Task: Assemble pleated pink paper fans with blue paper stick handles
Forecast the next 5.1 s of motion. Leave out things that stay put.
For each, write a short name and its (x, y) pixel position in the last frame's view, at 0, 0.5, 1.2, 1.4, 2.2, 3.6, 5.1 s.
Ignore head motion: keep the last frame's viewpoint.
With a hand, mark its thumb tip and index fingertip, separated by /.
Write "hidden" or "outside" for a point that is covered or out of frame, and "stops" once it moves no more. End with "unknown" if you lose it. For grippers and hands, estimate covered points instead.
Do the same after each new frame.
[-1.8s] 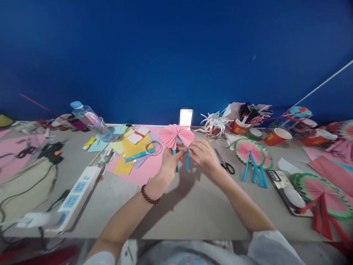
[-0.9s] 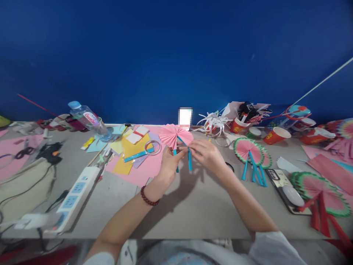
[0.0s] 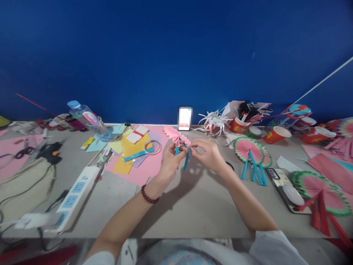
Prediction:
right hand: (193, 148)/(189, 149) (191, 150)/(187, 152) (191, 149)/(188, 152) (192, 148)/(188, 150) (193, 148)/(188, 149) (191, 151)/(188, 153) (186, 152)/(185, 155)

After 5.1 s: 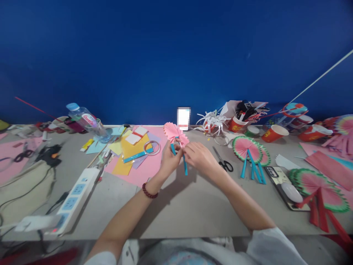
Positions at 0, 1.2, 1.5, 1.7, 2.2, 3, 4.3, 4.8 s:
pink pleated paper fan with blue handles: (176, 136) (178, 132) (170, 128) (170, 128) (169, 133) (170, 130) (166, 129) (171, 129)
left hand: (186, 146)/(180, 141) (182, 142)/(181, 140) (183, 143)/(182, 144) (183, 144)/(181, 145) (183, 146)/(183, 147) (184, 146)/(182, 148) (177, 143)/(174, 143) (178, 144)/(176, 146)
right hand: (185, 152)/(184, 155) (184, 150)/(181, 147) (185, 149)/(184, 147) (185, 148)/(184, 147) (186, 148)/(183, 146) (184, 148)/(183, 150) (190, 149)/(189, 153) (221, 170)/(228, 174)

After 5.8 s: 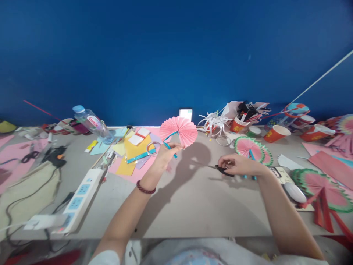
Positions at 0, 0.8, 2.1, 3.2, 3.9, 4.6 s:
pink pleated paper fan with blue handles: (178, 132) (184, 135) (187, 137) (186, 135) (181, 132) (173, 128)
black-handled scissors: (218, 169) (212, 157) (212, 158) (211, 158) (208, 158) (208, 162)
left hand: (183, 147)/(182, 148) (186, 152)/(185, 155) (189, 154)/(188, 156) (187, 152)/(187, 155) (185, 147)/(185, 149) (178, 144)/(179, 145)
right hand: (222, 173)/(219, 170) (214, 162)/(212, 159) (213, 162)/(212, 162) (212, 164)/(212, 162) (208, 166)/(212, 162) (211, 171)/(210, 162)

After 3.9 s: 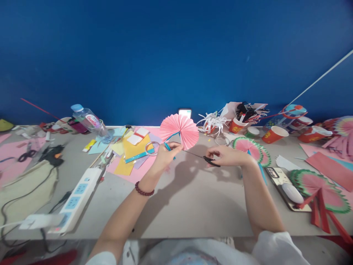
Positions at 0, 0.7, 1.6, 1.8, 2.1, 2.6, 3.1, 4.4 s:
pink pleated paper fan with blue handles: (180, 132) (172, 128) (188, 138) stops
left hand: (184, 147)/(183, 149) (177, 143)/(178, 145) (191, 155)/(190, 156) (191, 154)/(190, 156) stops

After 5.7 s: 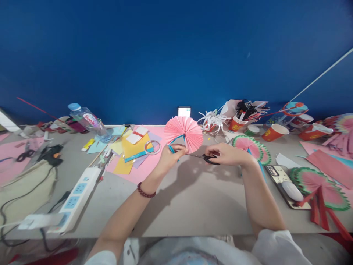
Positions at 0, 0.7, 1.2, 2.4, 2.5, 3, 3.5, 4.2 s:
pink pleated paper fan with blue handles: (184, 135) (174, 133) (173, 131) (172, 132) (172, 132) (173, 132) (175, 132) (161, 127)
black-handled scissors: (205, 158) (206, 158) (209, 150) hidden hidden hidden hidden hidden
left hand: (189, 150)/(188, 153) (180, 144)/(180, 147) (181, 144)/(180, 146) (182, 144)/(183, 146) (182, 144)/(183, 147) (185, 146)/(185, 149) (186, 147)/(185, 152) (171, 136)/(172, 139)
right hand: (208, 160)/(208, 162) (208, 162)/(211, 162) (210, 156)/(214, 155) (186, 150)/(185, 147) (186, 149)/(185, 148) (186, 148)/(188, 151) (186, 151)/(191, 152) (185, 154)/(186, 155)

